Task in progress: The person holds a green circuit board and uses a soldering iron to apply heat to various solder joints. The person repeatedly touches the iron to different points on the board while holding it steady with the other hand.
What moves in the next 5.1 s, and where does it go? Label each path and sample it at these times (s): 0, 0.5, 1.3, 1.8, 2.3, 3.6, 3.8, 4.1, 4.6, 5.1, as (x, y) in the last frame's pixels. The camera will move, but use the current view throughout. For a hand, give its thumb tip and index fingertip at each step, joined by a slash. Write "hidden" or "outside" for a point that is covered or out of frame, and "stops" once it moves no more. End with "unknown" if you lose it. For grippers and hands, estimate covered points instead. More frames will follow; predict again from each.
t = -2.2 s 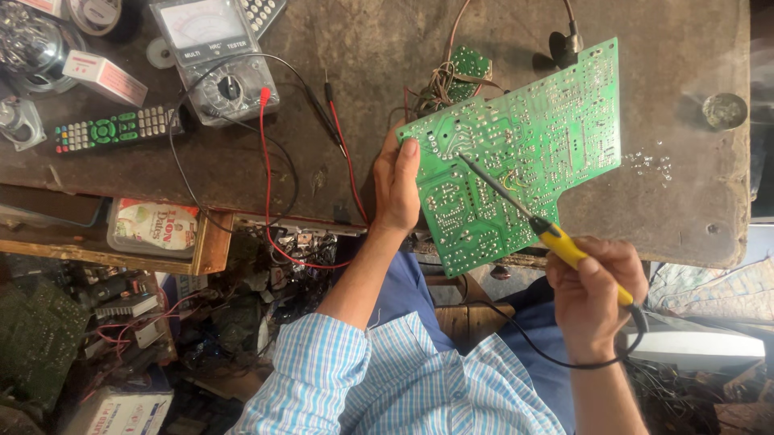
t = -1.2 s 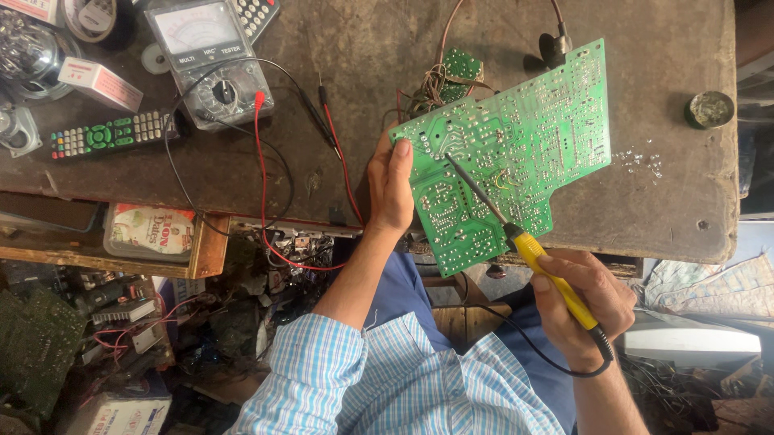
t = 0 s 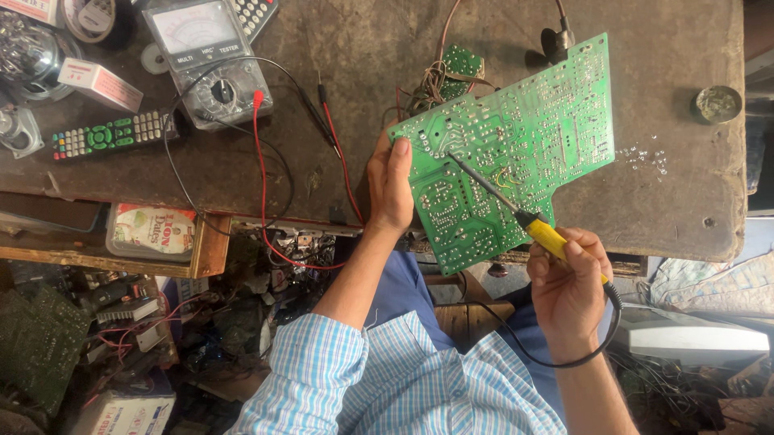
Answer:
large green circuit board: (507, 153) (534, 145) (490, 167) (475, 162) (476, 161) (522, 160) (532, 151) (541, 142) (532, 107) (532, 98)
yellow-handled soldering iron: (544, 236) (567, 226) (768, 252) (718, 256) (717, 257) (550, 248) (555, 238) (564, 230) (564, 191) (569, 157)
left hand: (404, 141)/(423, 129) (431, 132)/(449, 125) (389, 154)/(406, 142) (374, 148)/(396, 134) (374, 147)/(396, 133) (417, 141)/(439, 135) (429, 132)/(449, 123) (436, 122)/(459, 111) (429, 84)/(450, 79) (432, 75)/(454, 70)
right hand: (579, 246)/(569, 236) (599, 235)/(588, 226) outside (734, 263)/(734, 252) (733, 264)/(733, 253) (584, 264)/(578, 255) (586, 253)/(579, 244) (599, 243)/(590, 235) (600, 205)/(593, 200) (605, 168)/(598, 165)

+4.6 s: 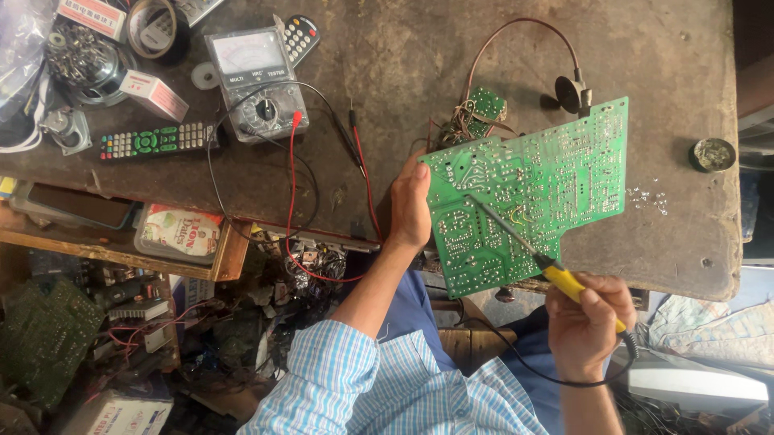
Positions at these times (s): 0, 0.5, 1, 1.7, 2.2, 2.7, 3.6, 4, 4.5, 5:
large green circuit board: (524, 193) (524, 185) (523, 187) (512, 182) (509, 181) (498, 174) (501, 164) (502, 165) (507, 170) (516, 177)
yellow-handled soldering iron: (556, 275) (562, 242) (554, 231) (566, 204) (555, 208) (527, 226) (466, 224) (514, 228) (545, 210) (583, 131)
left hand: (421, 165)/(444, 157) (425, 156)/(448, 149) (421, 157)/(448, 152) (412, 151)/(437, 144) (409, 151)/(435, 143) (401, 145)/(426, 137) (404, 134)/(429, 130) (405, 136)/(431, 130) (409, 141)/(435, 134) (418, 149)/(442, 137)
right hand: (594, 295)/(586, 288) (599, 258)/(592, 254) (587, 245)/(578, 240) (604, 212)/(595, 210) (591, 216)/(583, 214) (557, 241)/(552, 239) (473, 253)/(477, 233) (536, 247)/(536, 232) (579, 221)/(570, 217) (630, 122)/(617, 119)

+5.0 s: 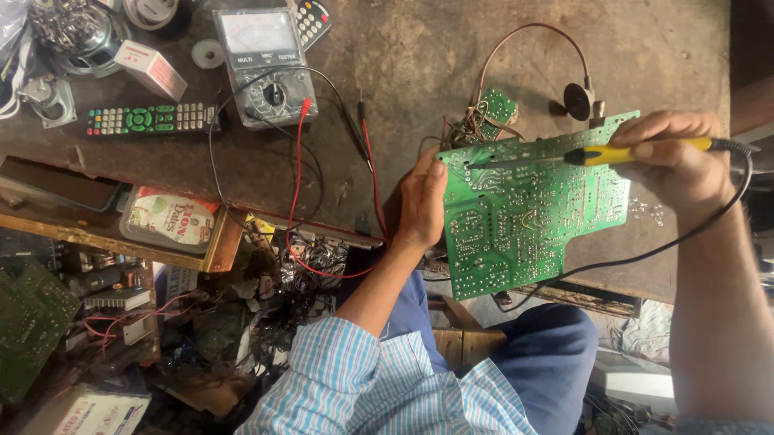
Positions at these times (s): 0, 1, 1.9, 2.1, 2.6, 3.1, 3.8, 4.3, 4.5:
large green circuit board: (532, 197) (542, 211) (545, 208) (544, 207) (518, 215) (506, 214) stops
yellow-handled soldering iron: (597, 155) (599, 172) (599, 177) (608, 176) (773, 246) (764, 277) (730, 266) stops
left hand: (437, 162)/(458, 150) (443, 176)/(463, 164) (447, 173)/(465, 162) (445, 172)/(465, 160) (415, 173)/(436, 173) (401, 175)/(429, 165) (400, 172)/(427, 165) (405, 171)/(433, 160) (406, 171)/(434, 162)
right hand: (645, 151)/(633, 146) (650, 170)/(634, 167) (651, 176)/(635, 175) (666, 176)/(648, 177) outside outside (752, 276)/(742, 264) (754, 276)/(742, 263) (758, 272)/(747, 260)

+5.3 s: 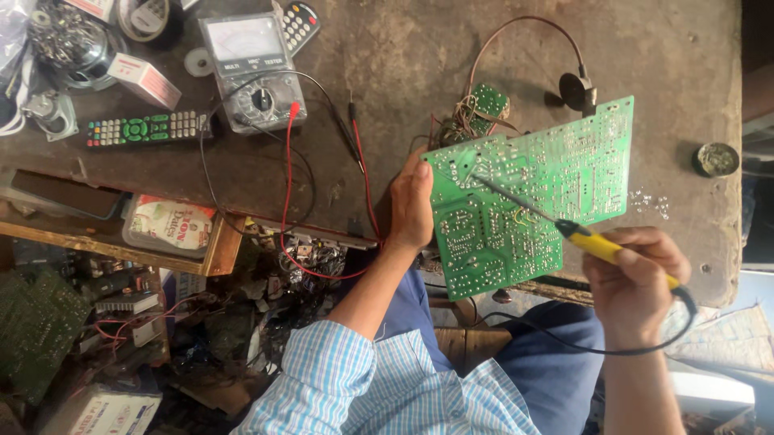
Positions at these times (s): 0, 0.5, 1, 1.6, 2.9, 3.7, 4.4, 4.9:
large green circuit board: (526, 192) (531, 192) (528, 192) (526, 187) (520, 177) (519, 173) (511, 186) (502, 185)
yellow-handled soldering iron: (587, 242) (570, 233) (570, 231) (554, 241) (527, 256) (544, 231) (763, 244) (717, 262)
left hand: (423, 162)/(447, 158) (426, 163)/(450, 152) (423, 162)/(447, 150) (423, 156)/(447, 143) (418, 145)/(444, 138) (418, 142)/(444, 136) (404, 143)/(421, 154) (394, 148)/(426, 142)
right hand: (630, 257)/(619, 252) (610, 245)/(597, 239) (608, 242)/(597, 237) (592, 261)/(586, 255) (546, 274)/(552, 263) (577, 241)/(569, 233) outside (737, 271)/(736, 265)

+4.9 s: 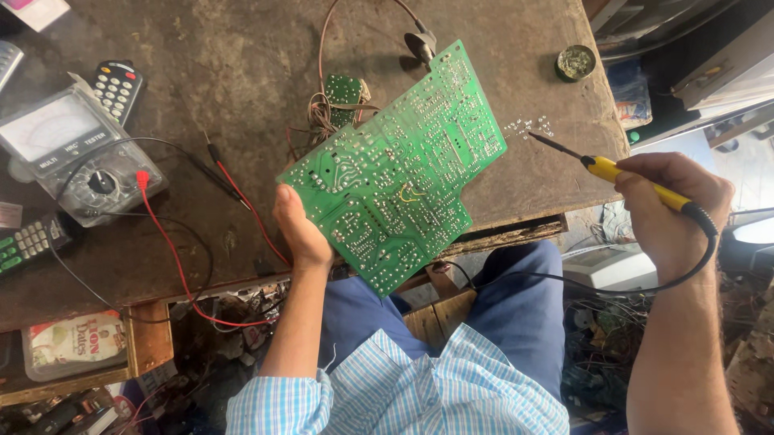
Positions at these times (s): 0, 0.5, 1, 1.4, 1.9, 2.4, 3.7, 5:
large green circuit board: (402, 176) (404, 174) (403, 174) (414, 167) (411, 155) (411, 153) (413, 152) (418, 151)
yellow-handled soldering iron: (612, 174) (610, 173) (603, 171) (649, 157) (481, 183) (471, 184) (431, 230) (468, 192)
left hand: (277, 187)/(314, 162) (280, 187)/(314, 168) (277, 185)/(315, 162) (296, 171)/(315, 172) (300, 167)/(328, 147) (300, 166)/(331, 146) (303, 163)/(329, 140) (305, 160)/(336, 142)
right hand: (630, 177)/(627, 171) (628, 177)/(626, 170) (622, 173)/(618, 165) (683, 161)/(672, 158) (519, 182)/(507, 179) (507, 180)/(495, 178) (451, 243)/(454, 234) (502, 193)/(486, 185)

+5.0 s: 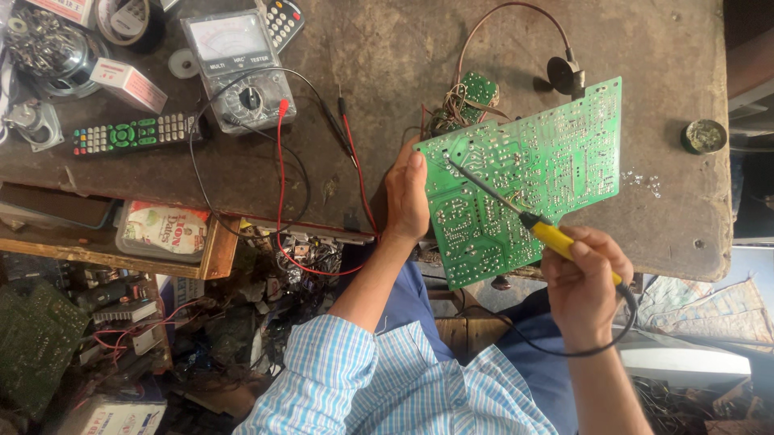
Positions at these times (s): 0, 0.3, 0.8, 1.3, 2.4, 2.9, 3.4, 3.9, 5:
yellow-handled soldering iron: (547, 234) (551, 228) (559, 236) (754, 226) (594, 251) (559, 233) (564, 229) (549, 257) (539, 265)
left hand: (414, 152)/(441, 145) (415, 154)/(441, 146) (414, 159)/(441, 150) (410, 162)/(434, 148) (406, 165)/(424, 150) (419, 165)/(442, 151) stops
right hand: (582, 247)/(569, 234) (588, 239)/(575, 231) (596, 247)/(582, 241) (744, 274)/(741, 264) (640, 270)/(630, 262) (599, 245)/(587, 238) (605, 239)/(591, 233) (575, 275)/(573, 262) (562, 282)/(562, 271)

